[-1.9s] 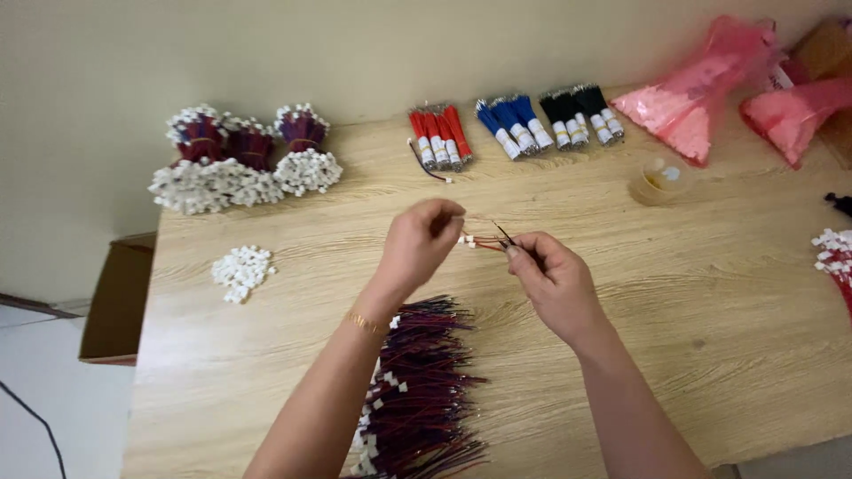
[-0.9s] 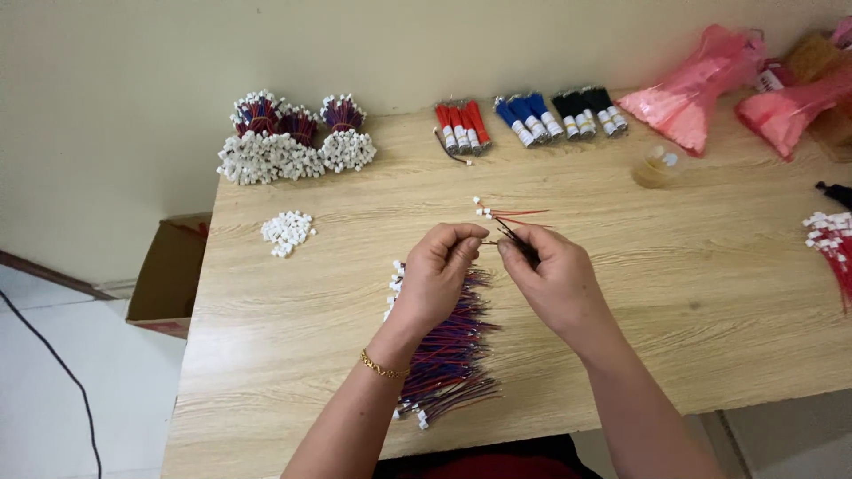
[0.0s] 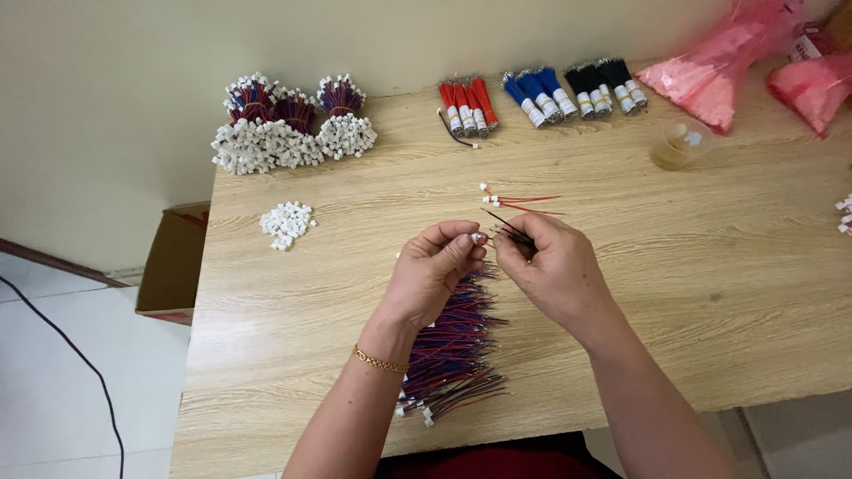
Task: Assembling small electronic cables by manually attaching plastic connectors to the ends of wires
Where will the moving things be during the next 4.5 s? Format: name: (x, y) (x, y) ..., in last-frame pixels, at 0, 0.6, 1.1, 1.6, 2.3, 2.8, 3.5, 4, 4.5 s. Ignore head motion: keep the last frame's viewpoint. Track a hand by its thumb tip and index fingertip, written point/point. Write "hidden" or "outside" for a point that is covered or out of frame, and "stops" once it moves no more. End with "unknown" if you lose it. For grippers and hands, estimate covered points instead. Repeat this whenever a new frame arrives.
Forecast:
red wire with white connector: (489, 241) (496, 239) (496, 238) (532, 233) (526, 237) stops
red wire with white connector: hidden hidden hidden (519, 204) (519, 195) (514, 207) (566, 209) (510, 232) (506, 229)
bunch of black wires: (514, 233) (518, 232) (516, 233) (548, 218) (533, 190) (545, 196) (536, 225) (544, 226) (535, 225)
left hand: (467, 238)/(474, 229) (477, 237)/(483, 228) (484, 238)/(488, 232) (482, 202)/(486, 191) (495, 199)/(494, 193) (490, 189)/(493, 184) (509, 219)/(511, 210) (494, 227)/(502, 214) (485, 228)/(492, 216)
right hand: (498, 238)/(501, 238) (507, 238)/(510, 237) (501, 241)/(505, 235) (538, 223)/(543, 224) (528, 198)/(525, 202) (538, 204)/(533, 210) (527, 229)/(525, 224) (525, 225)/(524, 224) (519, 226)/(517, 224)

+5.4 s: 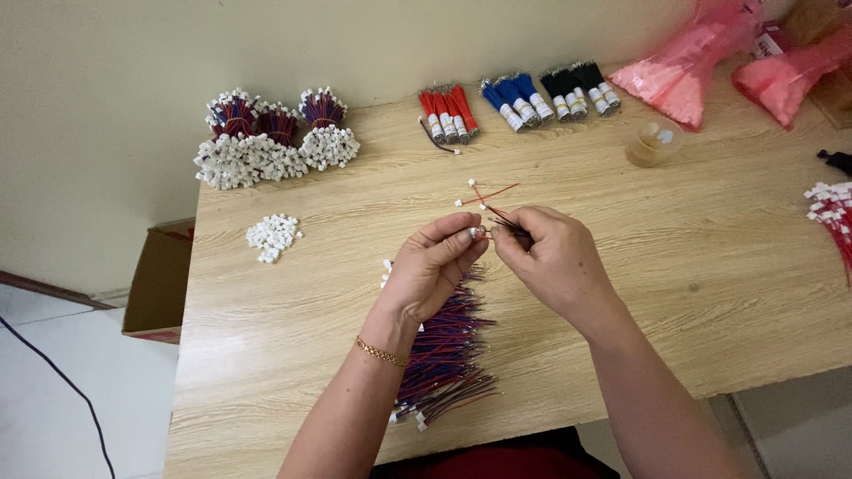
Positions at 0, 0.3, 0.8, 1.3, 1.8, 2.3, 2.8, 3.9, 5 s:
red wire with white connector: (487, 236) (486, 235) (493, 232) (505, 227) (512, 227) (512, 227) (512, 227) hidden hidden
red wire with white connector: (478, 194) (478, 194) (478, 194) (478, 194) (479, 191) (463, 171) (493, 204) (479, 232) (494, 228)
bunch of black wires: (515, 230) (513, 230) (507, 229) (514, 222) (529, 199) (521, 189) (505, 203) (506, 224) (511, 223)
left hand: (470, 235)/(471, 215) (467, 235)/(467, 217) (472, 235)/(469, 220) (473, 220)/(474, 202) (474, 188)/(481, 175) (464, 172)/(464, 165) (489, 201)/(490, 193) (460, 222)/(474, 217) (486, 225)/(493, 219)
right hand: (496, 230)/(501, 232) (493, 231)/(497, 235) (492, 230)/(497, 231) (506, 225)/(511, 223) (525, 206)/(528, 208) (517, 197)/(521, 203) (499, 209)/(503, 210) (485, 236)/(489, 232) (496, 234)/(501, 232)

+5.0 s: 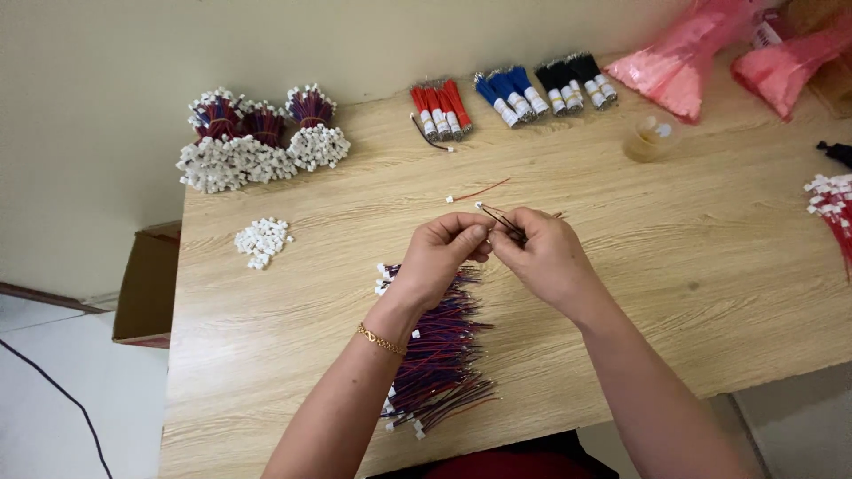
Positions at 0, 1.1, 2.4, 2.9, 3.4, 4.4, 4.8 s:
red wire with white connector: (493, 210) (489, 219) (485, 234) (479, 237) (482, 240) (489, 238) (500, 225)
bunch of black wires: (509, 228) (517, 189) (498, 236) (508, 226) (508, 234) (505, 228) (511, 215)
left hand: (483, 229)/(489, 222) (467, 205)/(469, 197) (476, 232)/(479, 228) (462, 236)/(467, 222) (465, 236)/(473, 221) (475, 239)/(482, 229) (458, 215)/(461, 198)
right hand: (493, 239)/(498, 237) (515, 198)/(513, 194) (492, 233)/(489, 236) (490, 243)/(492, 238) (490, 244)/(493, 244) (494, 241)/(497, 243) (502, 227)/(510, 224)

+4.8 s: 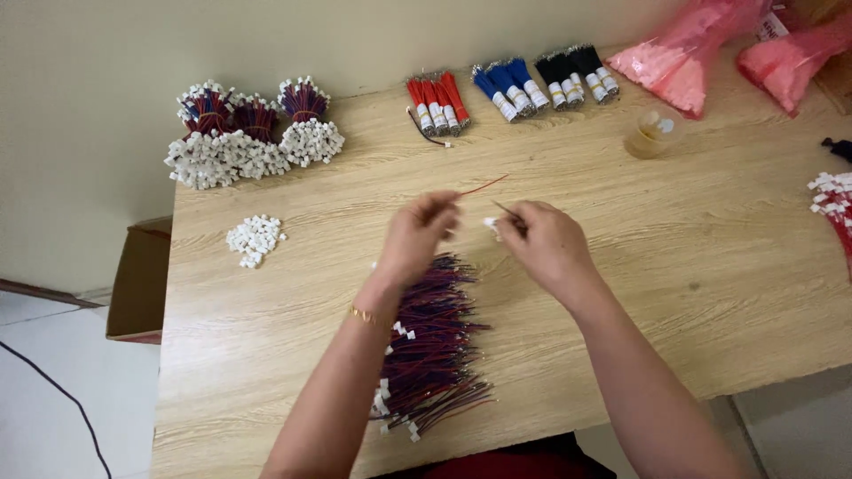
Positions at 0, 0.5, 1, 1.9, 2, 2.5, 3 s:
red wire with white connector: (479, 188) (478, 190) (474, 171) (471, 241) (472, 241) (482, 241) (486, 240)
bunch of black wires: (509, 213) (523, 207) (509, 197) (496, 249) (497, 249) (507, 245) (508, 241)
left hand: (455, 212)/(458, 195) (448, 203)/(444, 198) (442, 205)/(439, 191) (452, 242)/(458, 229) (454, 242)/(458, 230) (465, 240)/(469, 230) (473, 239)/(477, 230)
right hand: (499, 226)/(507, 223) (525, 217)/(524, 211) (505, 203)/(504, 196) (478, 249)/(479, 251) (479, 248)/(480, 250) (489, 246)/(494, 249) (489, 239)/(492, 244)

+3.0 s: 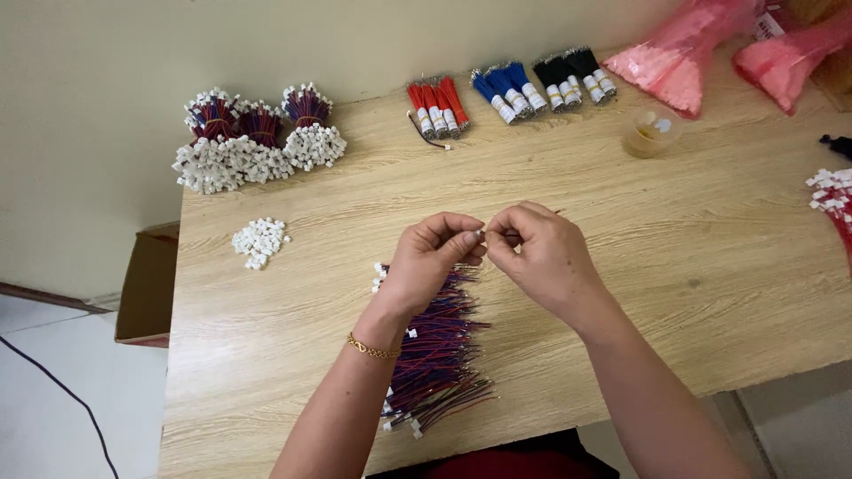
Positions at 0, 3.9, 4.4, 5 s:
small bunch of red and black cables: hidden (661, 126) (616, 144) (616, 144)
pile of red, blue and black cables with white connectors: (434, 349) (434, 349) (434, 349) (431, 332)
right hand: (490, 234)/(493, 238) (676, 122)/(684, 129) (565, 234)/(562, 221) (506, 246)/(487, 237)

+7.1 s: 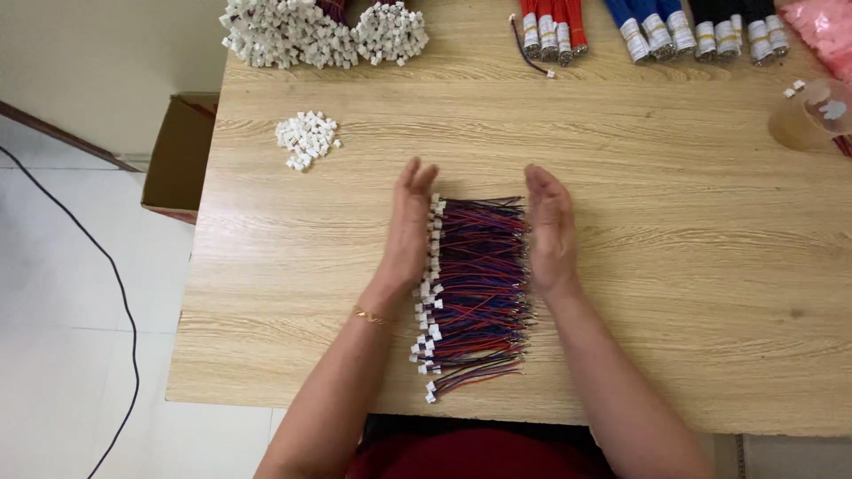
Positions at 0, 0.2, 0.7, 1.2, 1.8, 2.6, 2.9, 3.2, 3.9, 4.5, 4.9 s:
pile of red, blue and black cables with white connectors: (474, 290) (468, 288) (468, 288) (468, 288) (468, 288) (468, 288) (468, 288) (468, 288) (468, 288) (469, 283) (462, 273)
single multicolor cable with white connector: hidden hidden (469, 194) (468, 190) (465, 185) (481, 188) (496, 208) (506, 219) (478, 179) hidden hidden
left hand: (419, 191)/(412, 156) (381, 186)/(375, 152) (409, 184)/(404, 164) (423, 194)/(433, 185) (426, 193)/(428, 181) (439, 186)/(449, 164) (454, 205)/(462, 185) (460, 212)/(470, 193) (438, 181)/(444, 165) (469, 358)/(426, 271) (450, 343)/(400, 268)
right hand: (554, 196)/(539, 168) (577, 196)/(563, 168) (550, 188)/(551, 168) (540, 190)/(539, 175) (538, 187)/(532, 176) (476, 216)/(482, 204) (493, 224)/(492, 231) (492, 227)/(496, 241) (513, 198)/(512, 190) (484, 198)/(482, 182) (471, 236)/(470, 215)

